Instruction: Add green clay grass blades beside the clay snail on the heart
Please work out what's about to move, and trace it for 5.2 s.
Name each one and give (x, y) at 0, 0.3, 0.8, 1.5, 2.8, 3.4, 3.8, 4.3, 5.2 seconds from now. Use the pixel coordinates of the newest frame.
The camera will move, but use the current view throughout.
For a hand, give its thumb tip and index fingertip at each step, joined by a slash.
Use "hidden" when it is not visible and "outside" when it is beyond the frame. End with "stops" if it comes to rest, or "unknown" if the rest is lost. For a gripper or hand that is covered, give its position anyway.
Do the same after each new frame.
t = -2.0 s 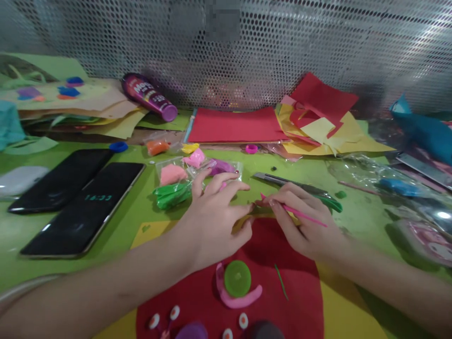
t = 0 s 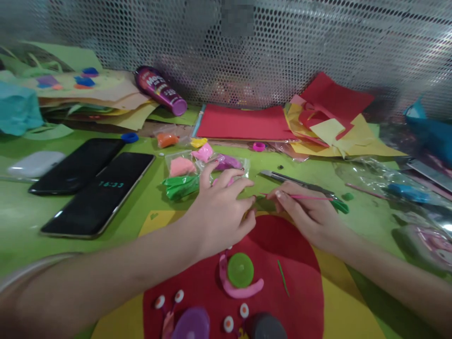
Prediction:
thin green clay strip: (259, 196) (259, 199) (259, 199) (260, 201) (274, 197) (265, 197) (271, 203) stops
left hand: (253, 205)/(254, 207) (253, 204)/(253, 207) (252, 203)/(253, 208) (252, 203)/(255, 206) (247, 196)/(256, 195) stops
right hand: (278, 192)/(275, 207) (275, 194)/(276, 213) (272, 195)/(275, 219) (275, 195)/(282, 221) (325, 194)/(289, 190) (307, 207)/(268, 203) (307, 209)/(270, 205) (316, 199)/(279, 197) (309, 204)/(276, 198)

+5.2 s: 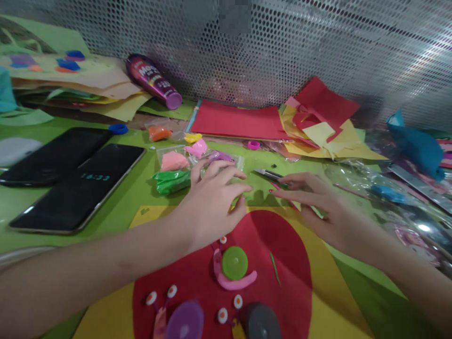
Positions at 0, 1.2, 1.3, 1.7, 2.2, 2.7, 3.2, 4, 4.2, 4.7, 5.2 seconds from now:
thin green clay strip: (265, 197) (267, 199) (268, 203) (272, 219) (279, 243) (286, 274) (284, 275) (283, 278) (286, 280) (287, 292) (293, 297)
left hand: (242, 194)/(252, 194) (243, 195)/(252, 195) (243, 195)/(253, 194) (242, 194)/(251, 192) (242, 194)/(255, 192) (273, 267)/(267, 283) (283, 290)/(273, 297) (282, 291)/(280, 300) (288, 295)/(280, 303) (283, 292)/(275, 304) (281, 295)/(273, 302)
right hand: (301, 201)/(270, 195) (283, 201)/(270, 197) (280, 200)/(268, 198) (277, 205)/(271, 210) (283, 210)/(279, 216) (284, 267)/(284, 277) (283, 275)/(282, 282) (284, 270)/(278, 279) (289, 276)/(282, 284) (287, 283)/(285, 299) (298, 293)/(295, 290)

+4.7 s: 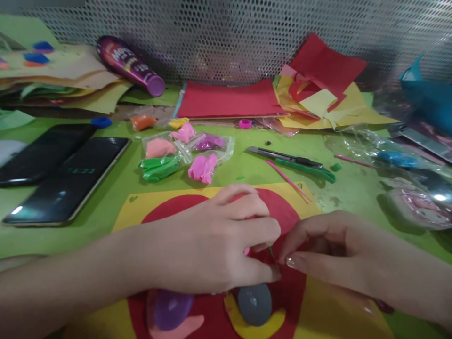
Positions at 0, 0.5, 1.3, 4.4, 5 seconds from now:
pink plastic sculpting tool: (290, 182) (290, 182) (305, 177) (390, 245) (344, 232)
thin green clay strip: (280, 263) (286, 267) (288, 268) (292, 225) (294, 222)
left hand: (271, 263)/(267, 275) (269, 265)/(265, 273) (263, 239)/(280, 254) (286, 215)/(280, 220) (286, 218)/(293, 224)
right hand: (279, 255)/(279, 270) (291, 263)/(289, 261) (315, 184)/(299, 163) (372, 233)/(349, 226) (298, 230)/(294, 231)

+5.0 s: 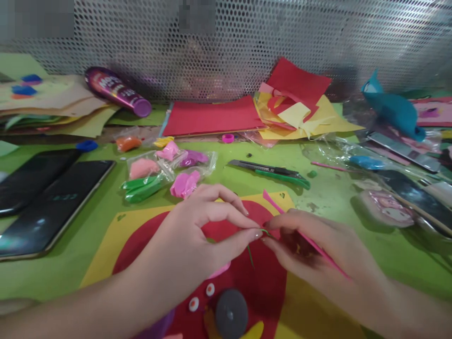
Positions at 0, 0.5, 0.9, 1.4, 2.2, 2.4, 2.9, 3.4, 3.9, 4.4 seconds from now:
pink plastic sculpting tool: (307, 237) (312, 239) (314, 239) (309, 246) (292, 242) (288, 244) (285, 244) (284, 244) (286, 241) (289, 247)
thin green clay strip: (265, 232) (265, 234) (265, 235) (262, 248) (259, 265) (256, 265) (254, 261) stops
left hand: (255, 228)/(259, 234) (254, 233)/(258, 239) (253, 232)/(257, 241) (228, 228)/(247, 232) (222, 264)/(235, 286) (227, 262)/(236, 285) (234, 262)/(234, 284) (234, 253)/(237, 278) (234, 261)/(229, 279) (235, 260)/(235, 275)
right hand: (269, 239)/(265, 240) (274, 237)/(268, 240) (278, 236)/(270, 239) (275, 248)/(266, 253) (268, 255)/(262, 265) (266, 258)/(258, 264) (266, 253)/(256, 259) (266, 253)/(260, 258) (267, 248)/(255, 254) (271, 252)/(266, 262)

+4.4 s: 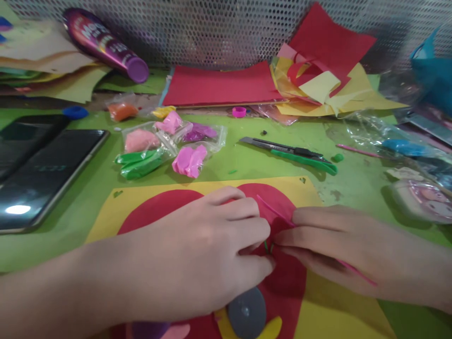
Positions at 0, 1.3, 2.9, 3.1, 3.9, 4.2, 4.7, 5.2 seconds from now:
pink plastic sculpting tool: (316, 241) (344, 232) (359, 199) (357, 205) (355, 223) (350, 230) (348, 232) (346, 233)
left hand: (253, 252)/(250, 266) (268, 239)/(259, 251) (251, 251)/(260, 255) (254, 255)/(253, 260) (270, 249)/(277, 255) (272, 255)/(271, 261) (269, 254)/(256, 269) (266, 254)/(255, 268)
right hand: (294, 244)/(285, 254) (308, 221)/(307, 237) (364, 200)/(311, 192) (363, 207)/(313, 199) (300, 224)/(313, 248) (296, 239)/(311, 258) (294, 239)/(311, 261) (296, 238)/(304, 257)

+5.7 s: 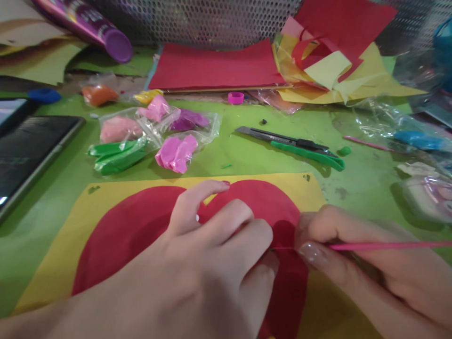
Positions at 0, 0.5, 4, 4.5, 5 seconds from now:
pink plastic sculpting tool: (363, 247) (364, 249) hidden hidden (299, 256)
left hand: (261, 261)/(264, 265) (262, 263)/(256, 275) (247, 249)/(247, 285) (250, 258)/(239, 281) (244, 250)/(227, 285)

